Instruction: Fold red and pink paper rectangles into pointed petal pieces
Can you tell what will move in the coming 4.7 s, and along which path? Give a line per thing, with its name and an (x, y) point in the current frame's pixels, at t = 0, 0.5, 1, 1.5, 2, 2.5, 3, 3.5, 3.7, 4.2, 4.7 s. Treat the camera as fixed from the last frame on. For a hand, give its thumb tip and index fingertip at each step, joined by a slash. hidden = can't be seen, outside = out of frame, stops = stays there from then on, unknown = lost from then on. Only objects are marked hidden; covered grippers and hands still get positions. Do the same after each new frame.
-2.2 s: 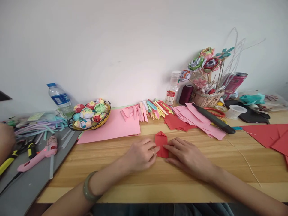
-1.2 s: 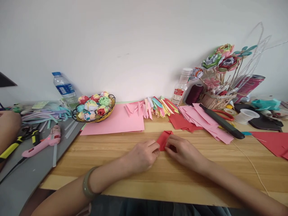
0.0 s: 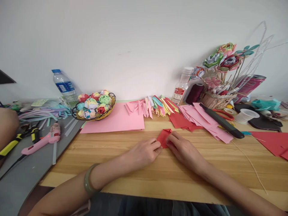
red paper folded into a pointed petal: (163, 139) (167, 144) (171, 152) (170, 153) (170, 154) (171, 153) (169, 144) (170, 141) stops
left hand: (160, 152)/(158, 151) (158, 150)/(160, 145) (156, 147)/(163, 143) (158, 147)/(165, 143) (156, 146)/(165, 144) (155, 146)/(164, 144) (160, 147)/(161, 146) (162, 143)/(162, 147) (160, 143)/(161, 146) (163, 142)/(162, 144) (163, 143)/(160, 145)
right hand: (170, 143)/(168, 147) (163, 161)/(159, 150) (169, 137)/(165, 139) (168, 143)/(166, 145) (168, 145)/(165, 145) (178, 145)/(171, 147) (183, 150)/(176, 145) (182, 145)/(180, 149) (181, 143)/(181, 148) (178, 142)/(180, 147) (177, 142)/(182, 147)

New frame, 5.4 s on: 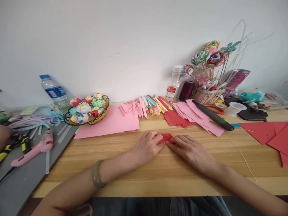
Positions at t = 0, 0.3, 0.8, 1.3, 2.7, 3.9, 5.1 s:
red paper folded into a pointed petal: (164, 139) (164, 139) (164, 139) (160, 144) (159, 144) (159, 143) (159, 141)
left hand: (165, 146)/(162, 144) (158, 147)/(159, 145) (153, 142)/(155, 141) (160, 144)/(162, 137) (153, 142)/(148, 144) (154, 149)/(154, 147) (153, 142)/(152, 145)
right hand: (173, 150)/(167, 146) (178, 150)/(171, 146) (180, 152)/(173, 151) (175, 145)/(162, 139) (167, 142)/(161, 141) (169, 147)/(165, 143) (165, 139)/(168, 143)

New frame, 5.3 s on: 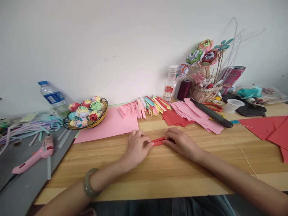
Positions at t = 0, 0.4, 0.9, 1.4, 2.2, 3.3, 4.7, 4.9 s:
left hand: (152, 142)/(151, 146) (151, 144)/(150, 147) (150, 143)/(149, 146) (153, 143)/(157, 142) (148, 155)/(154, 147) (150, 141)/(150, 142) (156, 141)/(158, 143) (154, 140)/(157, 141)
right hand: (163, 140)/(167, 143) (164, 139)/(167, 143) (163, 139)/(166, 141) (166, 139)/(163, 139) (173, 146)/(162, 141) (166, 140)/(166, 142) (162, 141)/(160, 144) (164, 140)/(167, 145)

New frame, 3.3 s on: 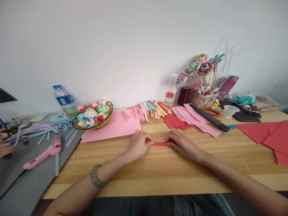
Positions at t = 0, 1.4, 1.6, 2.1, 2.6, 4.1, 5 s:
red paper folded into a pointed petal: (159, 144) (161, 142) (162, 140) (164, 139) (164, 135) (145, 107) (145, 107)
red paper rectangle: (175, 122) (175, 122) (175, 122) (175, 122) (175, 122) (174, 119) (172, 160)
left hand: (152, 143)/(153, 143) (158, 142)/(160, 145) (156, 141)/(158, 143) (154, 137)/(157, 140) (153, 135)/(153, 140) (161, 145)/(163, 145) (164, 168)/(163, 169)
right hand: (167, 142)/(168, 144) (164, 142)/(161, 145) (165, 141)/(168, 146) (170, 138)/(173, 144) (172, 135)/(173, 140) (181, 127)/(178, 126) (187, 164)/(183, 166)

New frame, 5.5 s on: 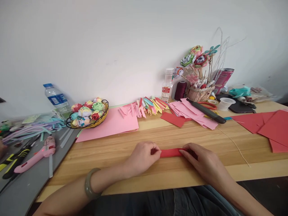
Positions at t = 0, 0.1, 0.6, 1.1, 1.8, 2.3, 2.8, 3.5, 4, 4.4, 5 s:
red paper rectangle: (171, 153) (170, 153) (171, 153) (170, 154) (164, 136) (166, 136) (166, 137) (162, 142) (163, 140) stops
left hand: (158, 151)/(161, 156) (158, 150)/(160, 154) (159, 151)/(160, 152) (164, 154)/(162, 151) (158, 140)/(153, 137) (155, 139)/(152, 138) (155, 139)/(152, 140) (152, 143)/(152, 146) (151, 144)/(154, 142) (150, 143)/(156, 140) (152, 144)/(154, 142)
right hand: (182, 149)/(184, 154) (182, 150)/(184, 154) (181, 150)/(182, 151) (183, 149)/(183, 151) (175, 131)/(173, 132) (178, 132)/(178, 135) (179, 133)/(179, 135) (179, 142)/(174, 143) (180, 141)/(173, 143) (179, 140)/(173, 141) (174, 145)/(165, 140)

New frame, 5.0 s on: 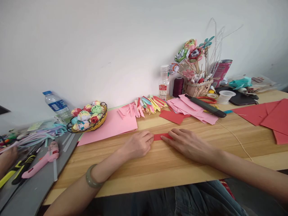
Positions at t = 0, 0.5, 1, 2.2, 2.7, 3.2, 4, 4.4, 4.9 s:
left hand: (151, 143)/(153, 141) (158, 141)/(158, 137) (153, 142)/(160, 138) (140, 141)/(151, 140) (136, 140)/(150, 144) (144, 141)/(151, 148) (160, 141)/(162, 132) (158, 140)/(161, 136) (160, 145)/(162, 138)
right hand: (173, 143)/(164, 139) (170, 144)/(162, 139) (170, 143)/(161, 139) (176, 137)/(172, 137) (178, 135)/(172, 135) (167, 141)/(164, 135) (165, 145)/(162, 145) stops

